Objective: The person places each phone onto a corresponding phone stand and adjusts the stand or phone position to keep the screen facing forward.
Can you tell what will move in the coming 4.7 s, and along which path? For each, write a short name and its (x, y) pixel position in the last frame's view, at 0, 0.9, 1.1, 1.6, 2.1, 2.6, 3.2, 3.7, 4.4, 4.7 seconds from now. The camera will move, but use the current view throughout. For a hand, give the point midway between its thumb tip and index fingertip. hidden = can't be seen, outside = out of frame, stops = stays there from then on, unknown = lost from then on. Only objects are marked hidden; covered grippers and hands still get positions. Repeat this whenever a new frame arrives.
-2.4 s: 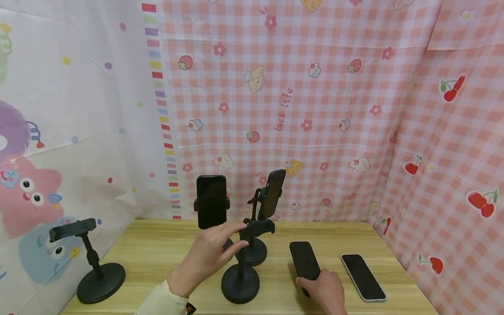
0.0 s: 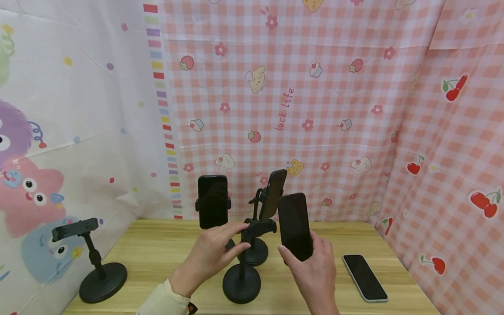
black smartphone: (295, 227) (270, 228) (266, 229) (258, 229) (259, 228) (261, 227) (260, 227) (260, 227) (255, 227) (249, 226)
left hand: (248, 233) (246, 233) (247, 233) (248, 233) (247, 232) (247, 231) (245, 233) (251, 229) (245, 231) (239, 227)
right hand: (291, 234) (268, 236) (264, 235) (259, 236) (260, 234) (259, 234) (258, 235) (259, 235) (261, 223) (257, 218)

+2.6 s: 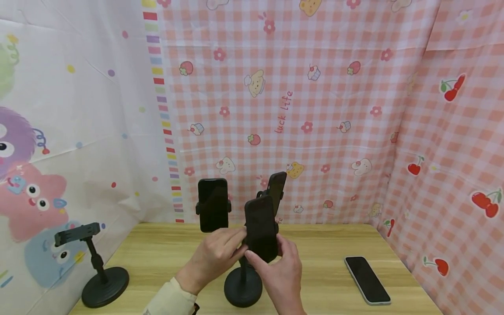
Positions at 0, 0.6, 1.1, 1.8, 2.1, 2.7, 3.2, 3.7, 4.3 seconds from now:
black smartphone: (261, 229) (261, 229) (260, 229) (256, 230) (250, 229) (243, 225) (240, 226) stops
left hand: (248, 234) (245, 236) (252, 232) (246, 234) (239, 230) (231, 222) (228, 221) (228, 224) (225, 238)
right hand: (260, 237) (259, 237) (259, 237) (261, 225) (258, 221) (250, 223) (248, 225) (248, 226) (256, 236)

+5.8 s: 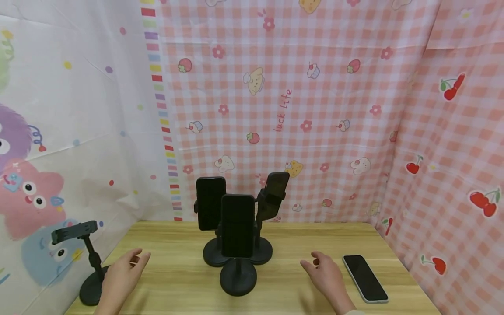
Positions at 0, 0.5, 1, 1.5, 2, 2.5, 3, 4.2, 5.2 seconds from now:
black round-base phone stand: (94, 260) (94, 260) (93, 258) (97, 259) (123, 259) (157, 259) (181, 260) (187, 260) (187, 260)
left hand: (150, 246) (113, 250) (101, 246) (103, 247) (130, 246) (163, 248) (186, 248) (191, 249) (186, 231)
right hand: (302, 253) (306, 256) (306, 257) (307, 258) (306, 258) (305, 259) (306, 260) (316, 260) (323, 260)

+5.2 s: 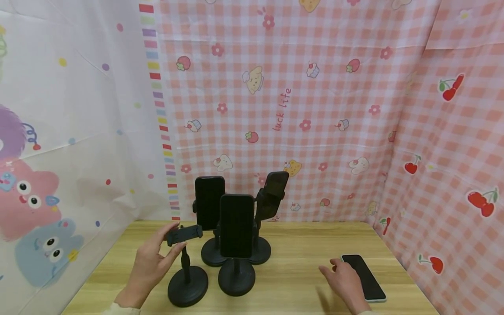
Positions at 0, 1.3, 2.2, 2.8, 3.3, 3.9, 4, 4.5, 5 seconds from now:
smartphone in light blue case: (365, 277) hidden (360, 278) (357, 279) (343, 270) (327, 258) (324, 256) (311, 247) (298, 238)

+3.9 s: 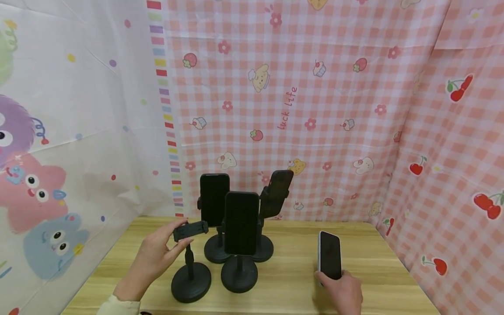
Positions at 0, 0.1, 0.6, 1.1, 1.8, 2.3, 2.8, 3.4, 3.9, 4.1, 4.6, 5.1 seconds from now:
smartphone in light blue case: (330, 257) (327, 255) (314, 246) (302, 236) (295, 228) (284, 219) (224, 227) (183, 234) (182, 230) stops
black round-base phone stand: (189, 256) (189, 257) (189, 256) (190, 257) (182, 255) (180, 260) (180, 260) (175, 287) stops
left hand: (193, 227) (192, 226) (188, 228) (187, 229) (182, 228) (183, 231) (182, 230) (177, 234) stops
right hand: (321, 270) (320, 267) (309, 256) (298, 245) (291, 237) (279, 231) (227, 237) (188, 243) (187, 238) stops

